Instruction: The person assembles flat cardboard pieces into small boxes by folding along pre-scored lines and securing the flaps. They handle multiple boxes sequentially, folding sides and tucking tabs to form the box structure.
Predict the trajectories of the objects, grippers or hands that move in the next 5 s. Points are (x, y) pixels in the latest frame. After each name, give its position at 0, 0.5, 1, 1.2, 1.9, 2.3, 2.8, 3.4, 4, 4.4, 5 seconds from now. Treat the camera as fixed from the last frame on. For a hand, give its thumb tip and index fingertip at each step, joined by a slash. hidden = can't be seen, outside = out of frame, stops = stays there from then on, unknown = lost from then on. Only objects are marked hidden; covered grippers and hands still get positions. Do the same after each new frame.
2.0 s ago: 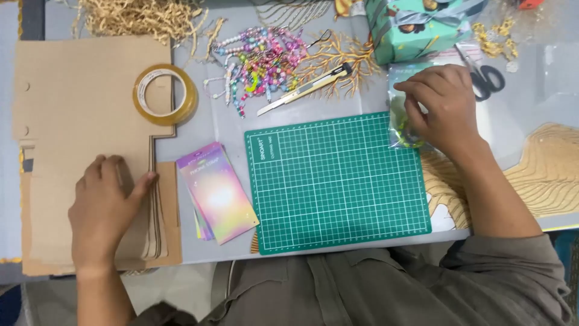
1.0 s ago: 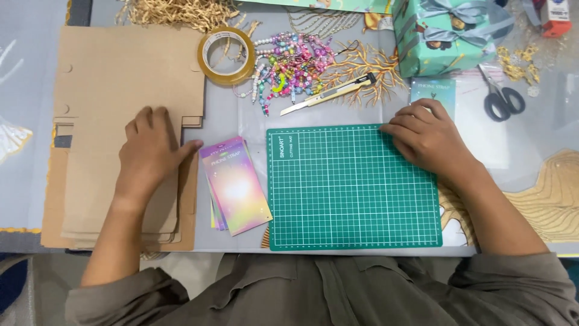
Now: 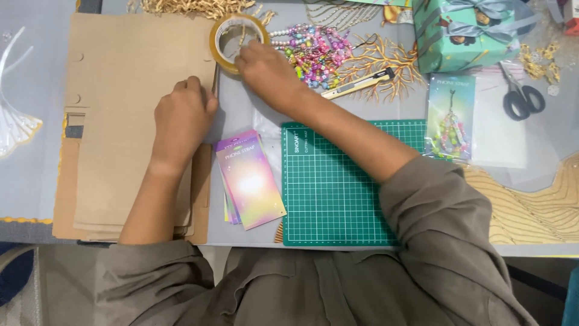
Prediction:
roll of clear yellowish tape: (240, 43) (253, 33) stops
flat die-cut cardboard box blank: (138, 116) (128, 111) (193, 113) (300, 95) (363, 119) (344, 110) (350, 91) (348, 91) stops
left hand: (208, 94)/(195, 98) (148, 86)/(150, 79) (185, 69)/(164, 52) (291, 70)/(307, 55) (312, 158)/(317, 132) (335, 244)/(340, 203) (325, 187)/(327, 176) (333, 183)/(340, 155) (341, 208)/(358, 188) (331, 240)/(333, 188) (323, 200)/(322, 194)
right hand: (246, 70)/(245, 67) (266, 54)/(250, 41) (246, 118)/(230, 52) (309, 94)/(304, 86) (424, 113)/(442, 82) (394, 231)/(382, 204) (374, 182)/(368, 170) (350, 209)/(341, 189) (385, 200)/(380, 191) (378, 198)/(373, 183) (367, 197)/(363, 191)

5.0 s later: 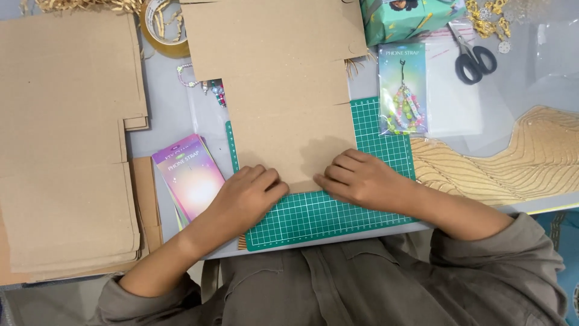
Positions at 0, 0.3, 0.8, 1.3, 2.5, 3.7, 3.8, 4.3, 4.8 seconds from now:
left hand: (282, 195)/(281, 189) (282, 215)/(279, 197) (274, 190)/(283, 172) (298, 216)/(308, 183) (317, 137)/(326, 119) (321, 135)/(324, 103) (317, 134)/(323, 102) (272, 115)/(272, 96) (224, 174)/(240, 148)
right hand: (325, 186)/(321, 181) (315, 215)/(300, 183) (335, 172)/(324, 163) (358, 147)/(357, 129) (351, 154)/(342, 148) (346, 159)/(338, 146) (338, 169)/(324, 157) (335, 183)/(331, 166) (319, 202)/(313, 176)

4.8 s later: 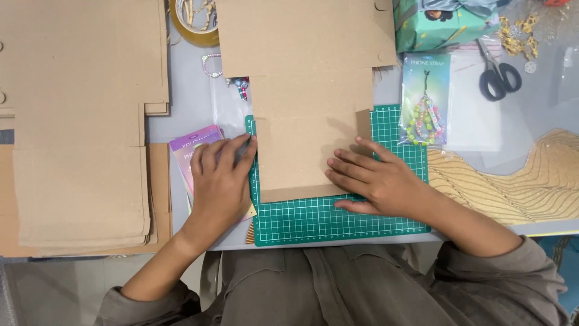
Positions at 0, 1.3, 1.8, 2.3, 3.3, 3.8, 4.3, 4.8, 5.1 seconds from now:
left hand: (238, 167)/(257, 142) (273, 149)/(280, 146) (283, 154)/(280, 142) (278, 164)/(282, 147) (264, 162)/(304, 156) (245, 155)/(267, 147) (274, 131)/(240, 96) (311, 199)/(312, 142) (302, 202)/(305, 145)
right hand: (331, 204)/(327, 177) (298, 163)/(282, 154) (300, 180)/(286, 172) (300, 185)/(286, 175) (392, 144)/(345, 134) (388, 142)/(378, 137) (360, 127)/(398, 76) (317, 191)/(314, 143) (330, 195)/(328, 140)

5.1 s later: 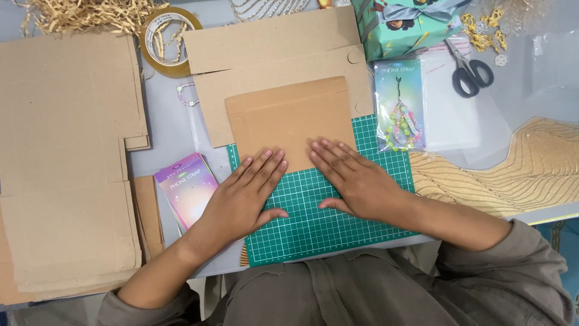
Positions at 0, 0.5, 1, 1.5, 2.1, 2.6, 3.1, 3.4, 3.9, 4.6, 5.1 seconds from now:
flat die-cut cardboard box blank: (283, 100) (283, 98) (283, 99) (289, 110) (286, 99) (289, 112) (283, 113) (285, 114) (286, 113) stops
left hand: (290, 218)/(288, 162) (304, 226)/(295, 168) (309, 209)/(295, 162) (264, 153)/(240, 109) (269, 157)/(244, 127) (273, 175)/(254, 128) (272, 181)/(258, 131) (250, 160)/(242, 131) (279, 184)/(270, 140) (274, 176)/(263, 138) (250, 149)/(251, 128)
right hand: (317, 208)/(310, 155) (306, 231)/(307, 161) (300, 232)/(303, 160) (340, 120)/(357, 94) (371, 127)/(366, 86) (372, 120)/(364, 97) (343, 133)/(328, 120) (333, 143)/(321, 134) (331, 154)/(319, 133) (336, 154)/(329, 131) (345, 131)/(329, 111)

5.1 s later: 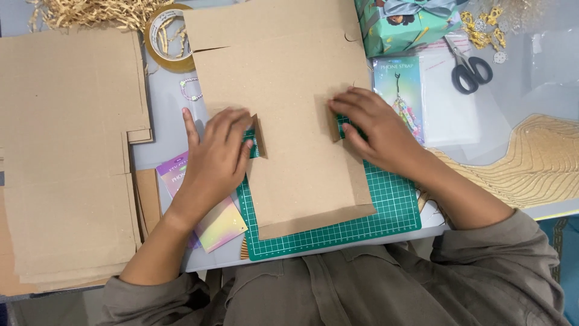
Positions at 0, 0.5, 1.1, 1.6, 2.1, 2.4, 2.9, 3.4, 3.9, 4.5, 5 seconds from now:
flat die-cut cardboard box blank: (290, 105) (290, 107) (290, 108) (289, 110) (292, 111) (289, 113) (290, 114) (291, 114) (293, 118) (288, 124) (286, 101)
left hand: (251, 141)/(252, 121) (256, 143)/(255, 118) (259, 145)/(258, 131) (261, 153)/(259, 138) (258, 146)/(259, 136) (258, 146)/(261, 136) (262, 160)/(264, 156) (245, 168)/(261, 159) (249, 195)/(264, 189) (257, 187)/(257, 184) (250, 167)/(226, 139)
right hand: (345, 123)/(329, 104) (340, 127)/(334, 97) (343, 126)/(328, 121) (350, 137)/(331, 131) (353, 135)/(334, 133) (354, 131)/(329, 121) (344, 143)/(334, 142) (354, 141)/(340, 143) (361, 170)/(347, 168) (359, 157)/(346, 150) (342, 142)/(353, 107)

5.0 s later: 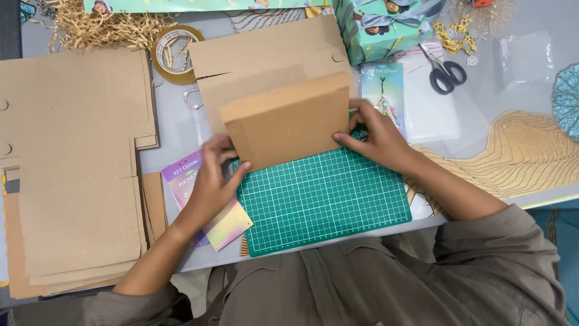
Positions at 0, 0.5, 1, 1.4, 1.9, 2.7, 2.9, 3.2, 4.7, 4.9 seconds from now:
flat die-cut cardboard box blank: (280, 104) (282, 96) (280, 97) (279, 97) (281, 97) (280, 116) (279, 120) (277, 113) stops
left hand: (249, 166)/(226, 141) (297, 191)/(296, 157) (297, 197)/(294, 159) (291, 193)/(287, 160) (252, 152)/(236, 118) (262, 199)/(263, 195) (270, 220)/(271, 221) (285, 227)/(290, 209) (271, 175)/(244, 130) (280, 177)/(262, 133)
right hand: (334, 141)/(342, 108) (312, 165)/(297, 152) (322, 162)/(314, 154) (331, 157)/(326, 155) (344, 119)/(342, 87) (353, 184)/(356, 178) (348, 199)/(338, 199) (339, 201)/(328, 194) (322, 158)/(318, 124) (322, 159)/(317, 126)

